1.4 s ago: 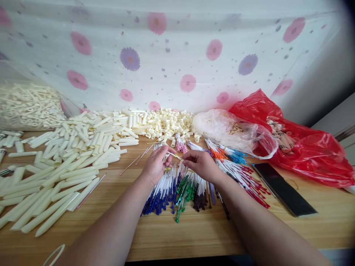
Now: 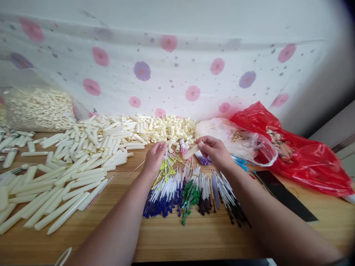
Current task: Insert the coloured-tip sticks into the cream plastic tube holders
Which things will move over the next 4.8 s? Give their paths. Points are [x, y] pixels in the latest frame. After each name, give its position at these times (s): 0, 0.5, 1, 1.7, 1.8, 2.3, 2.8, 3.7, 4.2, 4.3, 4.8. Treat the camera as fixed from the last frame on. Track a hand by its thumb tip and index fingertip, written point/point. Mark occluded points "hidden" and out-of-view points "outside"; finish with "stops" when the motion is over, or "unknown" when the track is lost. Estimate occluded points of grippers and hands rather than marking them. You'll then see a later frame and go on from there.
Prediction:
cream plastic tube holder: [190, 152] [190, 170] [199, 165] [196, 167] [195, 168] [195, 165] [194, 169] [193, 166] stops
left hand: [166, 144]/[168, 149] [200, 180]/[195, 153] [195, 170]/[193, 173] [195, 171]/[191, 173] [194, 170]/[189, 174] [193, 169]/[188, 174] [193, 171]/[188, 174] [193, 170]/[189, 172] [193, 171]/[189, 173] [192, 171]/[187, 172] [191, 169]/[186, 170]
right hand: [196, 145]/[196, 144] [196, 171]/[189, 165] [205, 166]/[202, 158] [199, 167]/[200, 169] [200, 161]/[205, 173] [201, 164]/[200, 166] [198, 163]/[202, 170] [197, 165]/[196, 167] [196, 166]/[194, 166] [196, 162]/[199, 172] [199, 159]/[198, 169]

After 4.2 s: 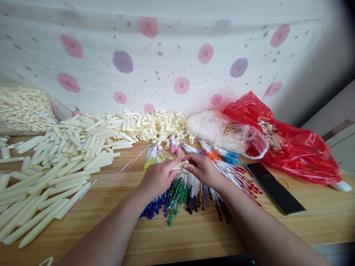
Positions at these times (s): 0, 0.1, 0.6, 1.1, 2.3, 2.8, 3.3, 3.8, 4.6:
cream plastic tube holder: [180, 166] [178, 166] [177, 164] [180, 166] [189, 187] [136, 141] [137, 142] [175, 167] [170, 163]
left hand: [179, 170]/[176, 171] [178, 170]/[174, 171] [177, 168]/[172, 169] [180, 170]/[177, 174] [203, 194]/[200, 196] [143, 143]/[144, 149] [145, 145]/[145, 148] [179, 177]/[177, 177] [182, 169]/[178, 172]
right hand: [180, 165]/[181, 165] [182, 160]/[186, 170] [184, 157]/[184, 168] [184, 162]/[186, 166] [191, 173]/[200, 185] [160, 144]/[161, 148] [164, 164]/[168, 166] [181, 172]/[179, 173] [183, 162]/[184, 162]

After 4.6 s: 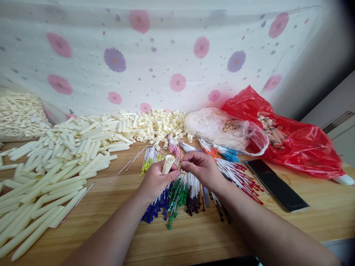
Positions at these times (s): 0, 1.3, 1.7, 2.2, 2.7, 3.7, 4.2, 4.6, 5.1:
cream plastic tube holder: [168, 164] [175, 181] [176, 167] [181, 170] [180, 166] [180, 167] [180, 166] [177, 163] [175, 161]
yellow-tipped stick: [179, 168] [190, 177] [184, 162] [187, 167] hidden hidden hidden [184, 159] [245, 151]
left hand: [181, 171]/[176, 173] [185, 180]/[180, 183] [182, 176]/[179, 167] [180, 174]/[180, 168] [179, 170]/[177, 167] [180, 170]/[177, 168] [179, 169]/[175, 168] [176, 166]/[174, 163] [175, 169]/[176, 168]
right hand: [181, 163]/[182, 163] [197, 180]/[195, 181] [189, 166]/[185, 166] [190, 169]/[189, 169] [189, 164]/[186, 167] [187, 165]/[189, 168] [187, 162]/[189, 168] [184, 163]/[182, 165] [254, 148]/[251, 147]

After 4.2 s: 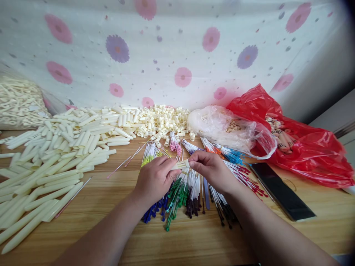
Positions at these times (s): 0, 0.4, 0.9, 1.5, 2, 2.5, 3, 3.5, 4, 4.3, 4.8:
cream plastic tube holder: [181, 166] [178, 163] [176, 160] [179, 165] [152, 158] [159, 167] [169, 170] [174, 172] [172, 171] stops
yellow-tipped stick: hidden [186, 159] [252, 153] hidden hidden hidden hidden hidden hidden hidden hidden
purple-grey tweezers: [206, 193] [206, 193] [206, 193] [206, 193] [206, 193] [206, 193] [216, 177] [211, 176] [214, 172] [216, 175] [211, 176]
left hand: [180, 169]/[176, 167] [177, 165]/[175, 162] [176, 169]/[177, 168] [180, 174]/[182, 166] [167, 162]/[162, 164] [173, 169]/[167, 174] [176, 176]/[177, 171] [182, 176]/[182, 169] [181, 174]/[181, 168] [179, 173]/[179, 162] [179, 173]/[181, 162]
right hand: [189, 162]/[191, 169] [186, 163]/[184, 165] [262, 152]/[259, 150] [303, 193]/[294, 190] [241, 193]/[234, 192] [205, 181]/[208, 186] [196, 181]/[199, 174] [195, 180]/[198, 173] [198, 176]/[202, 170] [199, 178]/[203, 172] [196, 180]/[198, 174]

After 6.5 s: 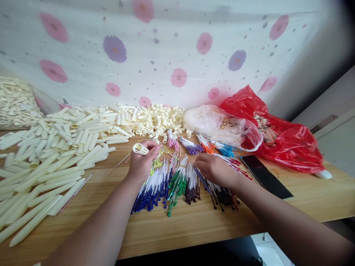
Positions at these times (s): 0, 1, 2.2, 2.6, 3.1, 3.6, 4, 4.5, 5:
cream plastic tube holder: [140, 149] [147, 152] [161, 153] [160, 154] [165, 163] [168, 164] [171, 165] [172, 165] [176, 160]
pink-tipped stick: hidden [176, 153] [177, 150] [177, 154] [181, 159] [188, 159] [188, 160] [189, 160] [184, 156]
left hand: [159, 147]/[158, 149] [163, 150]/[163, 152] [178, 158]/[175, 164] [178, 157]/[175, 161] [180, 162]/[178, 162] [181, 161]/[179, 164] [182, 162]/[180, 165] [183, 163]/[180, 166] [180, 164]/[182, 155]
right hand: [197, 166]/[195, 170] [184, 151]/[181, 154] [182, 151]/[177, 139] [180, 155]/[176, 155] [186, 158]/[185, 160] [205, 169]/[202, 170] [195, 169]/[193, 166] [197, 171]/[195, 167] [188, 164]/[183, 162]

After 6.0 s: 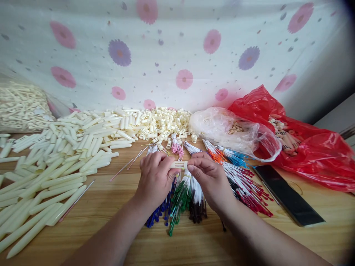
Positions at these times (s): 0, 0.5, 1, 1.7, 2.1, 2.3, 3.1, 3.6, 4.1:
cream plastic tube holder: [180, 165] [176, 164] [156, 163] [157, 163] [160, 162] [161, 162] [169, 173] [169, 175] [172, 177]
purple-tipped stick: hidden hidden hidden hidden hidden hidden [188, 167] [199, 159] [191, 179]
left hand: [181, 169]/[176, 162] [178, 168]/[175, 164] [170, 160]/[165, 167] [169, 161]/[165, 168] [170, 161]/[166, 169] [172, 162]/[167, 169] [185, 178]/[188, 171] [184, 173]/[185, 172] [183, 174]/[182, 177]
right hand: [188, 167]/[186, 169] [192, 167]/[187, 162] [204, 151]/[201, 153] [202, 150]/[200, 151] [203, 155]/[196, 150] [208, 154]/[200, 149] [193, 162]/[189, 156] [220, 152]/[219, 150] [207, 190]/[201, 188]

